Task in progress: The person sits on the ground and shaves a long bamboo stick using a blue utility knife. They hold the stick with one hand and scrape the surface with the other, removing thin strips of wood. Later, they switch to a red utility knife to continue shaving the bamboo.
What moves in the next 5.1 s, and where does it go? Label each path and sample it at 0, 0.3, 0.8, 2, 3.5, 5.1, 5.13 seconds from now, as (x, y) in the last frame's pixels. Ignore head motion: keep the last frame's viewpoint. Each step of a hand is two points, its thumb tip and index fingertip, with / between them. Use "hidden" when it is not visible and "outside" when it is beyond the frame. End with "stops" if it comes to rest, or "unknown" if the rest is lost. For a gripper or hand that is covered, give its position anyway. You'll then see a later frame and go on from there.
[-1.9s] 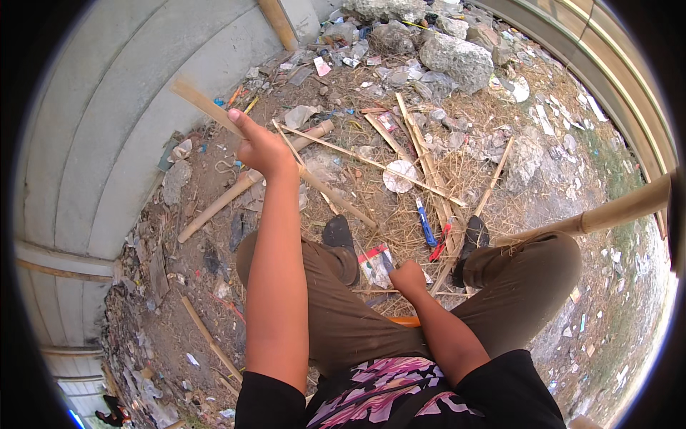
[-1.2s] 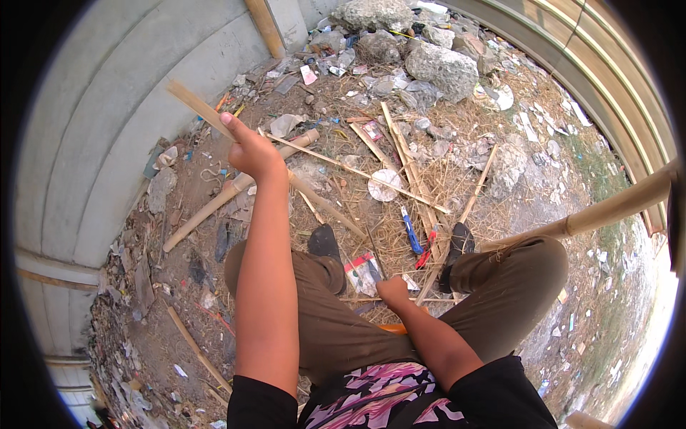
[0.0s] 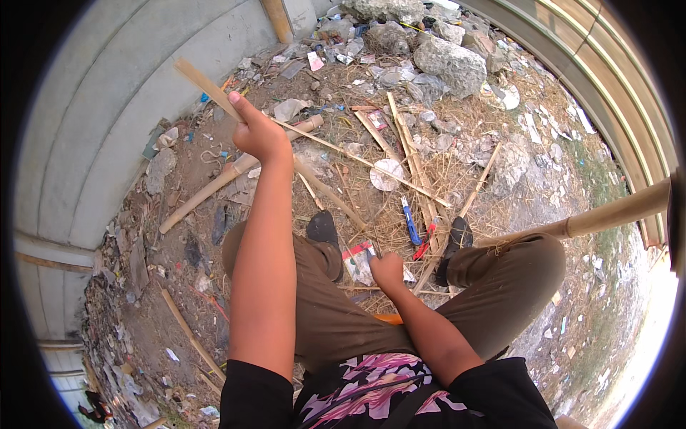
long flat bamboo strip: (287, 159) (287, 163) (283, 162) (226, 143) (220, 254) (236, 154) (239, 153)
machete with wooden handle: (377, 250) (376, 267) (377, 253) (379, 216) (392, 211) (404, 231) (404, 231)
red utility knife: (426, 243) (426, 243) (426, 243) (426, 243) (426, 243) (427, 225) (428, 226)
left hand: (231, 96)/(260, 126) (227, 96)/(257, 127) (223, 98)/(254, 126) (136, 108)/(191, 135) (54, 350)/(82, 347) (60, 298)/(78, 269) (60, 295)/(79, 267)
right hand: (374, 262)/(379, 264) (379, 278)/(386, 284) (374, 262)/(378, 269) (374, 243)/(372, 254) (392, 217)/(405, 212) (418, 231)/(421, 230) (418, 228)/(421, 229)

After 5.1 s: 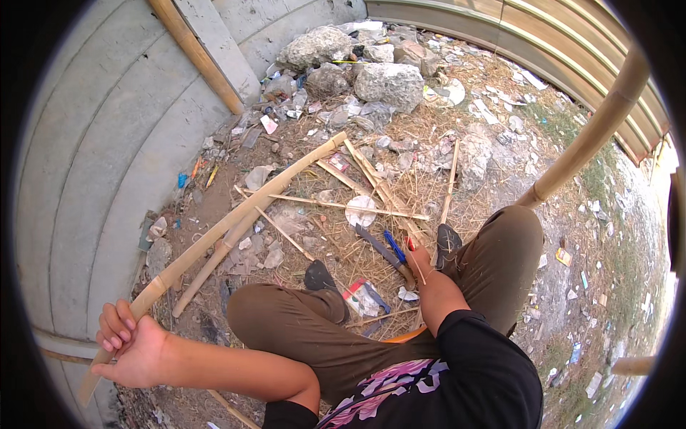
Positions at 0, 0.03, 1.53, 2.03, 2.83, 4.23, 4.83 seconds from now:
long flat bamboo strip: (214, 234) (217, 232) (319, 265) (369, 259) (352, 263) (346, 245) (332, 256)
red utility knife: (411, 243) (413, 243) (495, 170) (495, 174) (423, 145) (447, 72) (363, 154)
right hand: (409, 251)/(412, 249) (408, 248)/(412, 248) (379, 154)/(389, 162) (387, 168)/(396, 160) (400, 147)/(403, 163) (431, 84)/(433, 98) (366, 161)/(379, 163)

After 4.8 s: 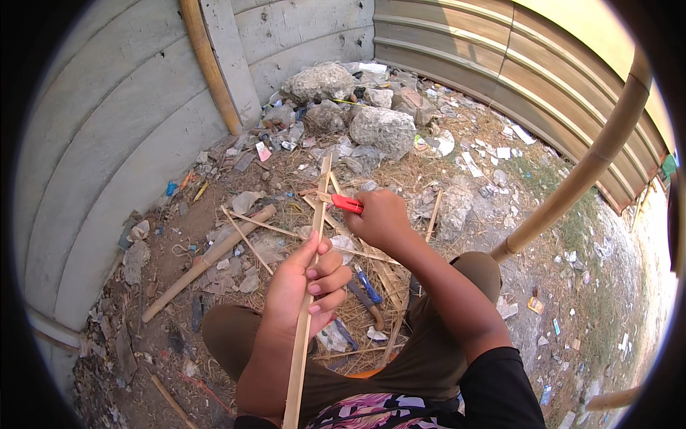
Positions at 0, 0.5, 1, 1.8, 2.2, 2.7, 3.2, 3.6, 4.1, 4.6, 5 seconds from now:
long flat bamboo strip: (309, 290) (370, 295) (339, 291) (344, 286) (330, 282) (331, 281) (326, 284) (309, 290) (331, 280) (302, 287) (319, 279)
red utility knife: (347, 204) (380, 170) (377, 184) (396, 167) (366, 185) (394, 168) (354, 190) (398, 165) (402, 161) (343, 222) (348, 234)
left hand: (313, 234)/(322, 249) (374, 274)/(377, 295) (347, 260)/(356, 282) (353, 275)/(361, 296) (340, 266)/(346, 283) (338, 268)/(345, 286) (335, 268)/(342, 287) (312, 272)/(324, 290) (311, 271)/(353, 278) (306, 270)/(322, 272) (318, 285)/(327, 293)
right hand: (349, 206)/(361, 209) (377, 181)/(385, 190) (368, 184)/(378, 196) (384, 170)/(389, 185) (365, 188)/(373, 194) (385, 171)/(394, 185) (356, 198)/(368, 200) (382, 157)/(378, 182) (379, 162)/(369, 163) (334, 229)/(349, 233) (345, 235)/(356, 238)

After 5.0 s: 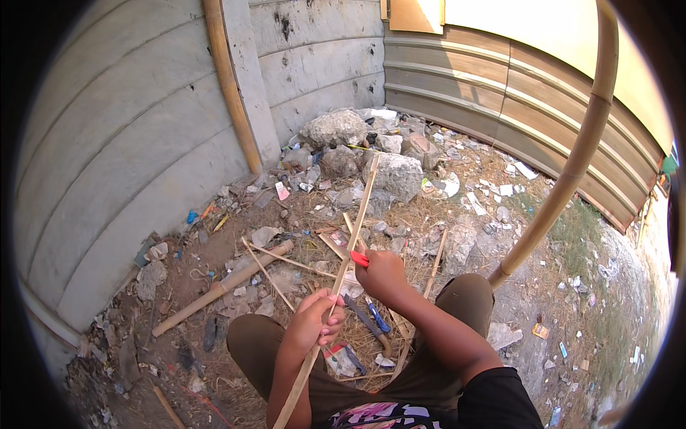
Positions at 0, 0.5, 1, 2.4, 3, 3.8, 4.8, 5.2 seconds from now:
long flat bamboo strip: (334, 292) (325, 286) (322, 284) (374, 299) (356, 304) (333, 299) (326, 291) (334, 288)
red utility knife: (360, 260) (338, 290) (337, 283) (424, 215) (399, 237) (392, 231) (411, 252) (399, 257)
left hand: (334, 297)/(341, 304) (319, 294)/(327, 301) (314, 293)/(323, 300) (359, 316)/(366, 326) (365, 281)/(370, 286) (340, 267)/(346, 272) (331, 284)/(335, 287) (338, 285)/(342, 287)
right hand: (357, 260)/(367, 264) (339, 280)/(354, 288) (340, 268)/(354, 277) (411, 204)/(413, 223) (377, 238)/(387, 245) (393, 242)/(395, 228) (408, 258)/(430, 260) (404, 266)/(410, 263)

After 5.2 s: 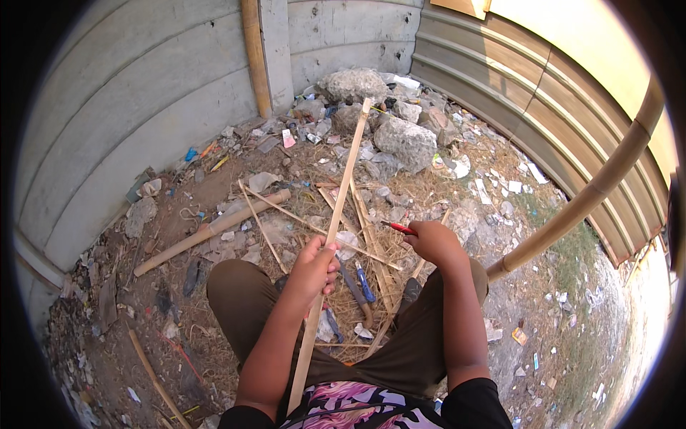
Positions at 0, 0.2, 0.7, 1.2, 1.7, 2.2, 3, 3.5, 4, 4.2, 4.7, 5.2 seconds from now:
long flat bamboo strip: (329, 249) (328, 248) (326, 249) (330, 247) (335, 239) (341, 235) (368, 240) (371, 236) (340, 229) (323, 227) (336, 230) (336, 236)
red utility knife: (402, 228) (402, 223) (400, 228) (395, 204) (359, 228) (360, 233) (410, 167) (422, 140) (365, 180) (341, 231) (350, 241) (349, 244)
left hand: (334, 246)/(338, 249) (334, 246)/(338, 250) (335, 246)/(333, 250) (326, 250)/(330, 248) (333, 254)/(339, 255) (336, 254)/(338, 273) (358, 270)/(357, 289) (357, 270)/(357, 287) (330, 261)/(336, 264) (317, 256)/(325, 256) (326, 264)/(333, 277) (320, 302)/(333, 307)
right hand: (406, 239)/(412, 236) (405, 238)/(419, 237) (397, 242)/(420, 237) (390, 222)/(399, 212) (362, 240)/(371, 239) (366, 222)/(376, 237) (417, 171)/(420, 184) (417, 151)/(422, 158) (370, 186)/(377, 191) (345, 238)/(357, 234) (349, 250)/(366, 243) (351, 249)/(365, 250)

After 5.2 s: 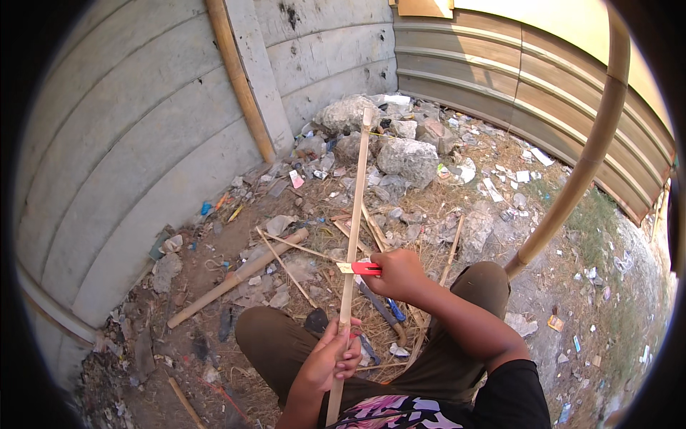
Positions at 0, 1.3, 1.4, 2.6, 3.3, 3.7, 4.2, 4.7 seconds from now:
long flat bamboo strip: (350, 263) (324, 266) (325, 265) (332, 262) (347, 253) (366, 249) (348, 252) (352, 258)
red utility knife: (366, 268) (346, 275) (347, 274) (353, 271) (365, 205) (388, 124) (378, 263) (365, 301)
left hand: (346, 325)/(358, 328) (324, 315)/(331, 332) (325, 315)/(332, 332) (326, 324)/(333, 343) (338, 320)/(344, 339) (351, 324)/(356, 344) (337, 323)/(343, 344) (341, 325)/(343, 345)
right hand: (368, 272)/(382, 271) (349, 284)/(363, 275) (350, 284)/(364, 275) (358, 280)/(378, 268) (366, 214)/(387, 206) (391, 129)/(409, 137) (377, 272)/(393, 274) (367, 311)/(389, 303)

